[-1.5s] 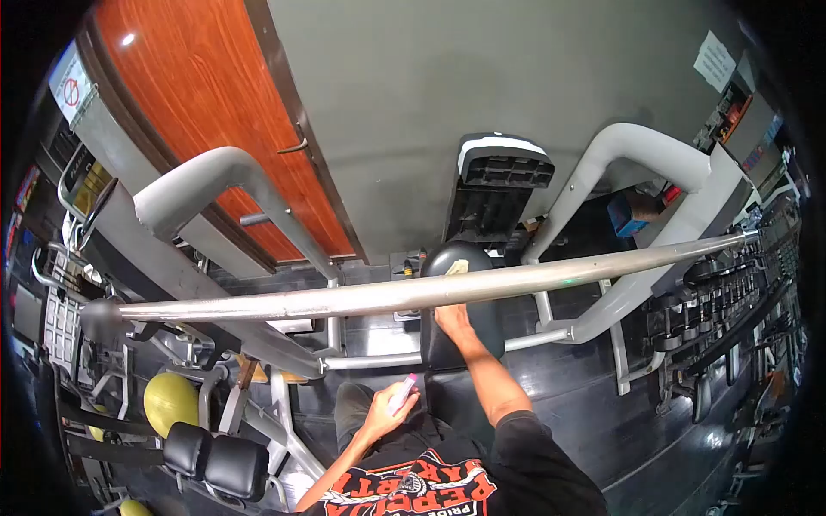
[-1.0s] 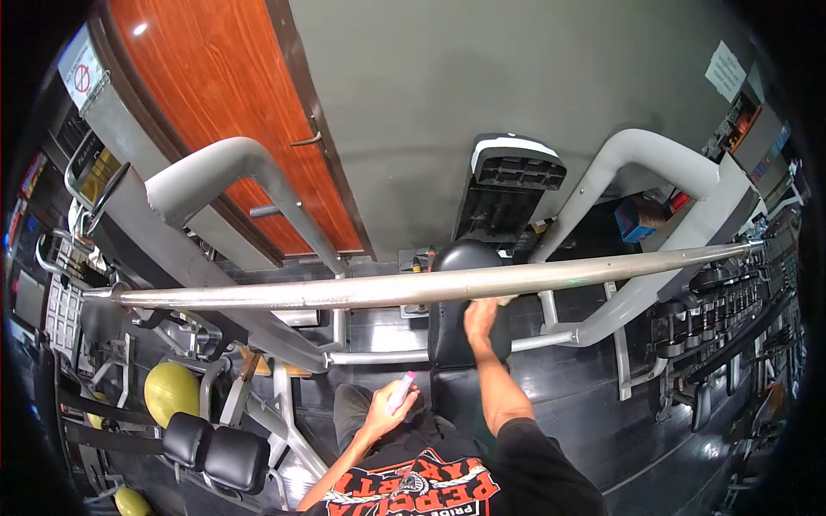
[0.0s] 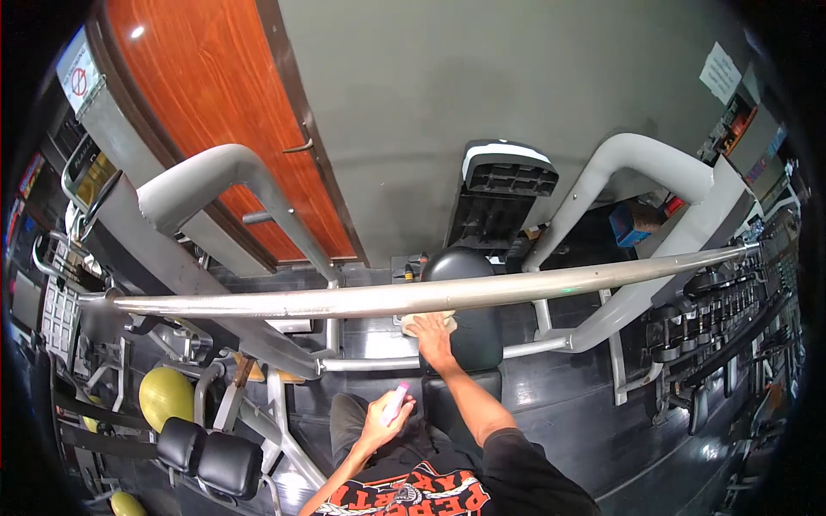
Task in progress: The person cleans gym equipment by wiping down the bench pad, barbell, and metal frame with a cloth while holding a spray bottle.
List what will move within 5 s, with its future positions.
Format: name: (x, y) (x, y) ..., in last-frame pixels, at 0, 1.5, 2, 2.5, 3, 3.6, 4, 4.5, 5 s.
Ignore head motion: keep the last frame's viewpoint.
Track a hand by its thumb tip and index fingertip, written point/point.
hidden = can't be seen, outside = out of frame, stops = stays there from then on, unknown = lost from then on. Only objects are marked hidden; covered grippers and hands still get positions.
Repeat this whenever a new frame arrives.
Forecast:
beige cleaning cloth: (427, 322) (490, 340) (438, 354) (477, 359) (462, 370) (436, 263) (429, 317) (438, 370) (497, 270)
spray bottle with pink nozzle: (394, 405) (385, 402) (381, 402) (380, 400) (383, 402) (356, 408) (354, 407) (361, 403) (373, 397)
left hand: (411, 404)/(410, 398) (400, 404)/(399, 397) (398, 404)/(397, 396) (397, 401)/(397, 393) (399, 402)/(398, 394) (371, 404)/(369, 398) (369, 404)/(367, 397) (376, 401)/(374, 394) (389, 394)/(387, 387)
right hand: (420, 334)/(409, 325) (496, 355)/(485, 339) (435, 372)/(426, 366) (473, 374)/(463, 360) (462, 386)/(446, 377) (422, 277)/(426, 262) (409, 319)/(407, 306) (413, 388)/(418, 381) (503, 280)/(502, 269)

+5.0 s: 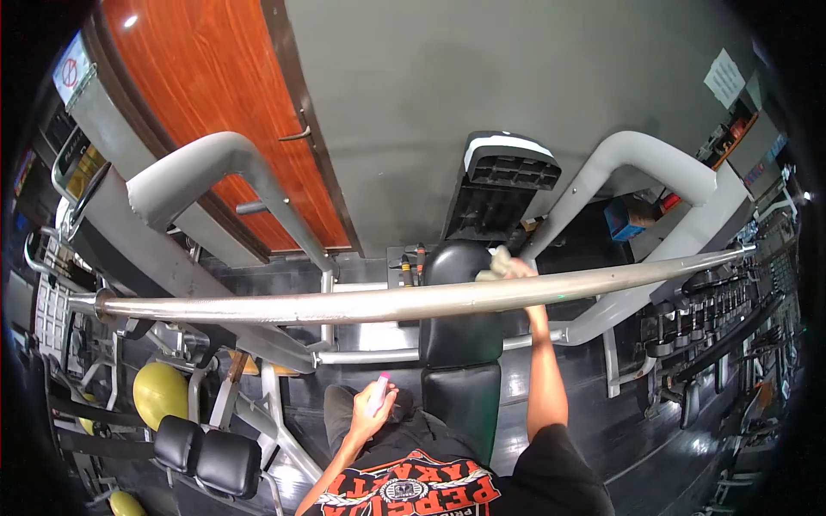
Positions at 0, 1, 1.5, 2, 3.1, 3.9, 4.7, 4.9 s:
beige cleaning cloth: (501, 264) (495, 361) (390, 351) (495, 263) (499, 324) (484, 352) (462, 341) (379, 366)
spray bottle with pink nozzle: (377, 395) (402, 387) (384, 392) (387, 391) (403, 385) (391, 395) (385, 394) (381, 393)
left hand: (394, 392)/(392, 384) (420, 388)/(418, 382) (400, 393)/(397, 386) (406, 392)/(402, 386) (421, 385)/(420, 379) (409, 395)/(406, 387) (403, 393)/(401, 386) (397, 393)/(395, 386)
right hand: (506, 275)/(505, 264) (485, 360)/(498, 362) (406, 345)/(402, 342) (491, 277)/(494, 270) (496, 341)/(499, 324) (466, 362)/(478, 342) (455, 357)/(462, 337) (393, 372)/(388, 360)

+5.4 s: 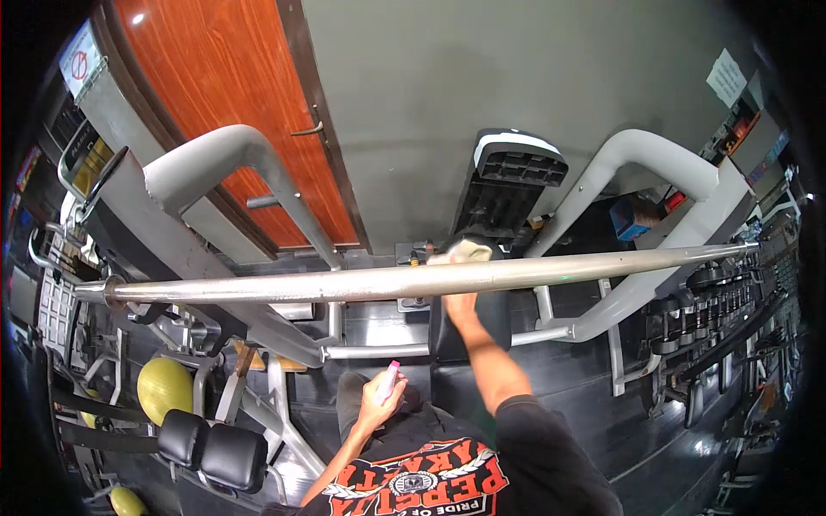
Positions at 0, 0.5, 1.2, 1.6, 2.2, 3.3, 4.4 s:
beige cleaning cloth: (465, 253) (452, 375) (459, 253) (446, 313) (479, 234) (459, 352) (441, 372)
spray bottle with pink nozzle: (387, 382) (385, 379) (393, 394) (399, 383) (392, 377) (401, 394) (407, 400)
left hand: (404, 381)/(402, 375) (400, 380)/(398, 375) (410, 400)/(409, 388) (416, 389)/(417, 378) (412, 379)/(412, 368) (421, 396)/(419, 388) (423, 405)/(421, 396)
right hand: (448, 276)/(449, 261) (460, 373)/(454, 362) (448, 274)/(461, 250) (459, 307)/(452, 290) (472, 250)/(471, 231) (468, 346)/(470, 334) (449, 370)/(454, 352)

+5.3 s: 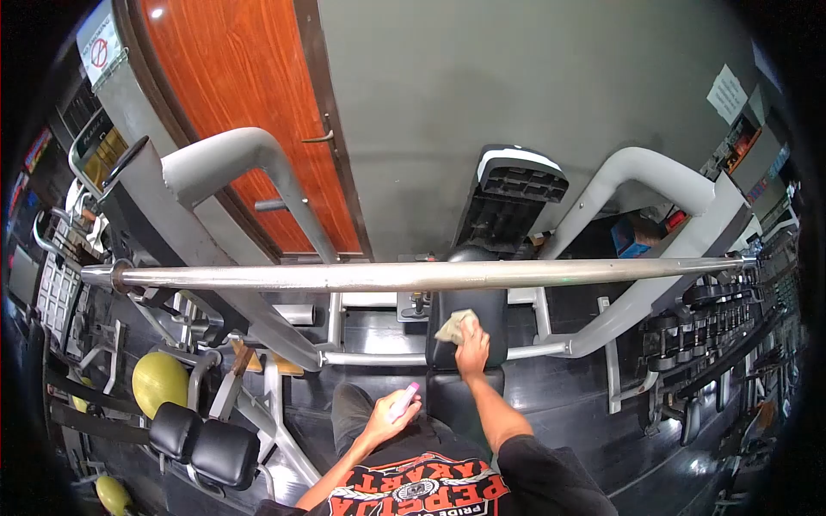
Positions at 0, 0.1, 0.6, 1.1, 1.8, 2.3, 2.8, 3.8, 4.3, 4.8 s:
beige cleaning cloth: (457, 326) (451, 348) (506, 307) (454, 376) (493, 355) (408, 378) (462, 469) (478, 489) (483, 490) (489, 468)
spray bottle with pink nozzle: (403, 401) (407, 399) (412, 396) (408, 388) (409, 388) (383, 407) (391, 450) (422, 481) (412, 490) (423, 485)
left hand: (418, 407)/(417, 399) (422, 403)/(421, 396) (426, 402)/(426, 393) (426, 393)/(425, 386) (426, 395)/(425, 388) (394, 416)/(394, 408) (400, 455)/(393, 452) (430, 486)/(427, 481) (420, 494)/(418, 490) (433, 486)/(432, 483)
right hand: (462, 344)/(463, 323) (459, 367)/(458, 345) (500, 319)/(510, 306) (460, 380)/(466, 368) (479, 362)/(496, 359) (410, 376)/(408, 375) (470, 470)/(468, 464) (487, 490)/(484, 483) (490, 492)/(490, 484) (495, 470)/(498, 461)

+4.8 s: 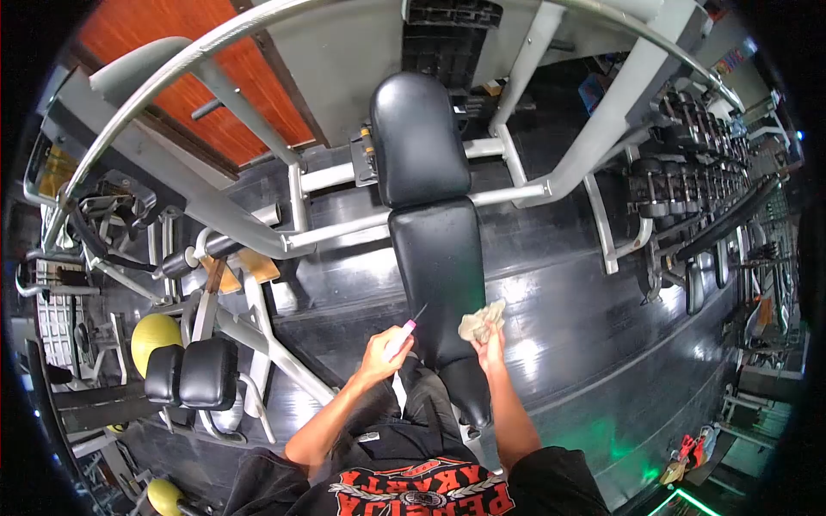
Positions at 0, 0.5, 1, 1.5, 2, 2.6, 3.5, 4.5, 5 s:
beige cleaning cloth: (481, 321) (479, 322) (389, 218) (436, 211) (448, 214) (414, 219) (393, 227) (479, 231) (424, 243)
spray bottle with pink nozzle: (399, 341) (397, 350) (382, 353) (376, 360) (367, 354) (385, 351) (387, 356) (390, 359) (399, 357)
left hand: (411, 340)/(409, 337) (413, 349)/(411, 345) (396, 348)/(394, 344) (390, 354)/(388, 350) (382, 346)/(381, 342) (401, 344)/(399, 341) (404, 350)/(401, 344) (404, 352)/(402, 348) (415, 351)/(413, 345)
right hand: (488, 322)/(490, 313) (483, 323)/(486, 316) (392, 227)/(388, 220) (447, 218)/(440, 205) (462, 220)/(450, 209) (413, 232)/(402, 222) (389, 239)/(382, 233) (487, 243)/(484, 229) (425, 253)/(415, 247)

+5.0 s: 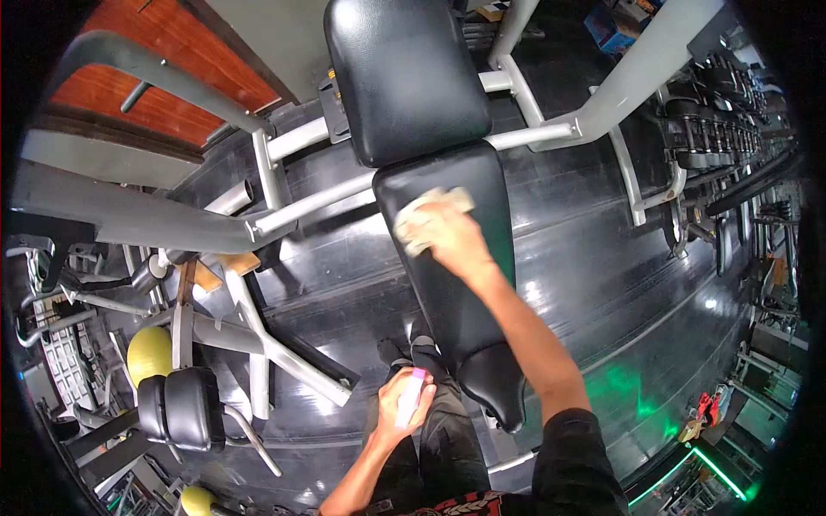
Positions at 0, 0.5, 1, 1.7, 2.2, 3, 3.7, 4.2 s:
beige cleaning cloth: (430, 217) (411, 221) (500, 210) (497, 214) (421, 237) (428, 258) (432, 263) (412, 284)
spray bottle with pink nozzle: (409, 397) (397, 393) (403, 397) (387, 389) (383, 401) (409, 420) (417, 426) (420, 429)
left hand: (432, 385)/(428, 379) (421, 386)/(418, 380) (424, 392)/(420, 385) (404, 388)/(403, 382) (404, 401)/(401, 394) (427, 416)/(425, 411) (434, 421)/(432, 417) (436, 426)/(436, 420)
right hand: (431, 231)/(415, 224) (400, 241)/(387, 231) (513, 227)/(504, 206) (514, 228)/(501, 207) (423, 253)/(402, 243) (432, 275)/(419, 269) (437, 276)/(427, 270) (408, 297)/(398, 290)

